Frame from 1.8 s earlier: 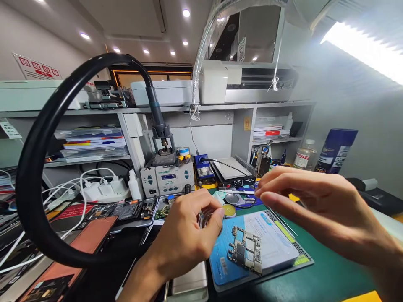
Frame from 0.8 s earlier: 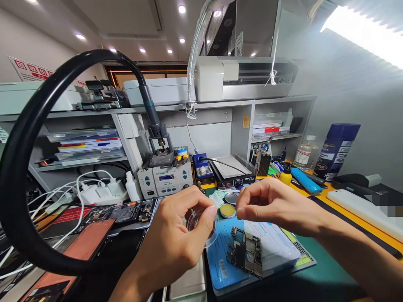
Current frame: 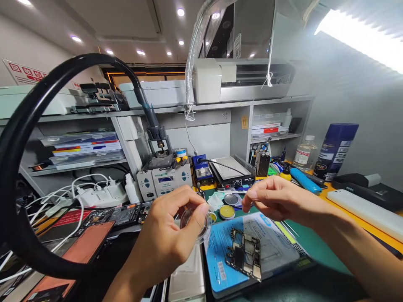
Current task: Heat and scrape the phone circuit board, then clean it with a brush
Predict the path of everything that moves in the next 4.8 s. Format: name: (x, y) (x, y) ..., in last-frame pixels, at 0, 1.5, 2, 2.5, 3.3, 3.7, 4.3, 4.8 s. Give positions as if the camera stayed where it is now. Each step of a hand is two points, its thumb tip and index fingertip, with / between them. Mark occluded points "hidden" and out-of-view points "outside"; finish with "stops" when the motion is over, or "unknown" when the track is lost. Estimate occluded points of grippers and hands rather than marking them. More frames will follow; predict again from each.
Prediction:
clear plastic spool of fine wire: (195, 225) (196, 222) (194, 223) (194, 222) (213, 220) (227, 212) (231, 216) (229, 217)
left hand: (203, 204)/(203, 223) (209, 210)/(209, 224) (205, 207)/(206, 223) (204, 207)/(203, 220) (225, 217)/(233, 204) (224, 219)/(234, 207) (236, 220)/(229, 223) (242, 226)/(225, 223)
right hand: (246, 194)/(248, 210) (223, 218)/(226, 222) (232, 216)/(238, 223) (243, 200)/(246, 210) (240, 207)/(246, 219) (240, 201)/(242, 213) (237, 198)/(237, 209) (234, 200)/(237, 209)

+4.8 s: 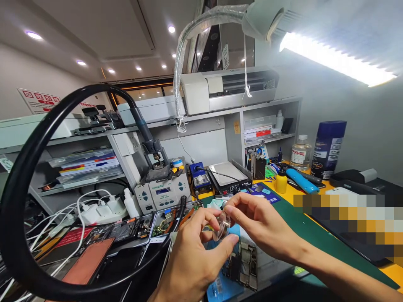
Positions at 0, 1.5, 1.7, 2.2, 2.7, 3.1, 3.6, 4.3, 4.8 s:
clear plastic spool of fine wire: (221, 226) (226, 228) (214, 212) (207, 185) (216, 208) (228, 219) (234, 226) (208, 196) (212, 207)
left hand: (233, 235)/(217, 233) (231, 242)/(222, 213) (217, 218)/(211, 199) (209, 189)/(206, 183) (222, 216)/(217, 196) (231, 231)/(231, 206) (238, 241)/(232, 209) (215, 200)/(205, 190) (221, 214)/(211, 194)
right hand: (223, 210)/(228, 218) (223, 195)/(228, 206) (218, 198)/(224, 210) (220, 206)/(230, 218) (228, 202)/(234, 213) (233, 196)/(237, 205) (229, 196)/(237, 206) (217, 214)/(228, 226) (225, 208)/(231, 219)

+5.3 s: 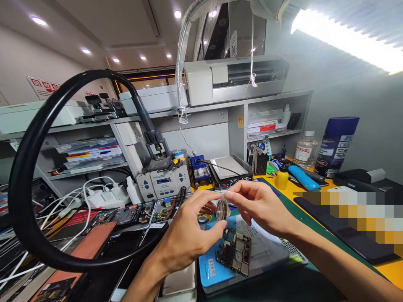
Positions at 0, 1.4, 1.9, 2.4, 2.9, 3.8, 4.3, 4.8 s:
clear plastic spool of fine wire: (222, 210) (226, 208) (226, 209) (221, 206) (217, 208) (209, 204) (205, 207) (200, 208)
left hand: (225, 222)/(227, 197) (228, 216)/(226, 196) (227, 210)/(222, 190) (221, 204)/(219, 195) (219, 208)/(216, 197) (215, 204)/(215, 197) (212, 205)/(215, 205) (209, 205)/(217, 202)

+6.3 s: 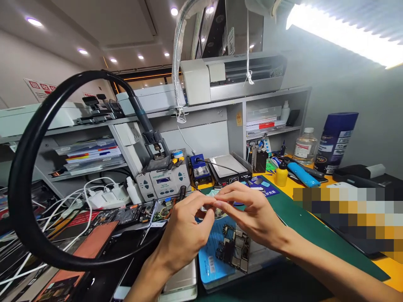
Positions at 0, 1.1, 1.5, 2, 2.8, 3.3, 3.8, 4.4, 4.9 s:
clear plastic spool of fine wire: (208, 210) (220, 215) (218, 213) (216, 208) (213, 206) (211, 208) (207, 202) (205, 199) (212, 205)
left hand: (213, 208)/(225, 205) (217, 206)/(224, 202) (216, 208)/(222, 200) (212, 203)/(209, 189) (212, 199)/(210, 198) (210, 203)/(211, 203) (204, 193)/(203, 195) (201, 190)/(201, 191) (210, 200)/(211, 198)
right hand: (217, 205)/(212, 205) (218, 197)/(220, 203) (220, 192)/(222, 198) (223, 190)/(223, 195) (227, 186)/(226, 192) (225, 188)/(224, 193) (218, 214)/(216, 216) (219, 215)/(216, 216) (216, 198)/(215, 188)

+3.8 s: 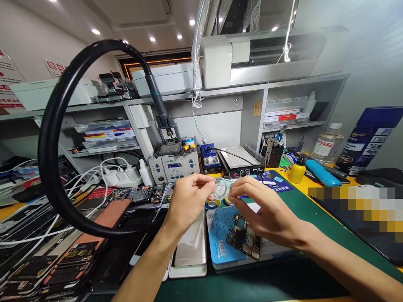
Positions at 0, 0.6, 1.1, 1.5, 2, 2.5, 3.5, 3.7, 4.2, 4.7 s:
left hand: (218, 180)/(216, 181) (215, 176)/(213, 178) (223, 187)/(224, 185) (224, 186)/(224, 184) (222, 182)/(220, 182) (220, 179)/(219, 183) (214, 175)/(214, 179) (216, 176)/(218, 182) (217, 178)/(219, 182) (224, 183)/(222, 183)
right hand: (233, 200)/(230, 202) (233, 202)/(230, 202) (232, 184)/(229, 176) (234, 187)/(232, 193) (235, 191)/(230, 193) (235, 197)/(229, 197) (230, 206)/(225, 211) (228, 205)/(225, 213) (226, 208)/(231, 221) (227, 209)/(233, 223)

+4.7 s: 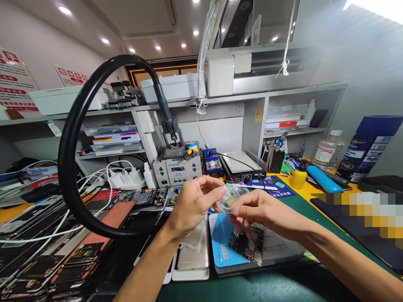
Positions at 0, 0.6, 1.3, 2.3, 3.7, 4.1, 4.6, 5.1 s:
clear plastic spool of fine wire: (227, 199) (226, 200) (199, 215) (193, 234) (195, 237) (195, 237) (195, 237) hidden
left hand: (228, 187)/(226, 187) (228, 188)/(225, 190) (200, 201)/(198, 199) (191, 225)/(187, 221) (184, 262)/(192, 250) (189, 275)/(196, 255) (169, 267)/(178, 250) (178, 262)/(186, 241)
right hand: (231, 213)/(237, 227) (235, 208)/(236, 217) (232, 204)/(228, 209) (235, 205)/(236, 215) (233, 204)/(228, 213) (222, 210)/(218, 209) (197, 248)/(188, 234) (184, 282)/(188, 277)

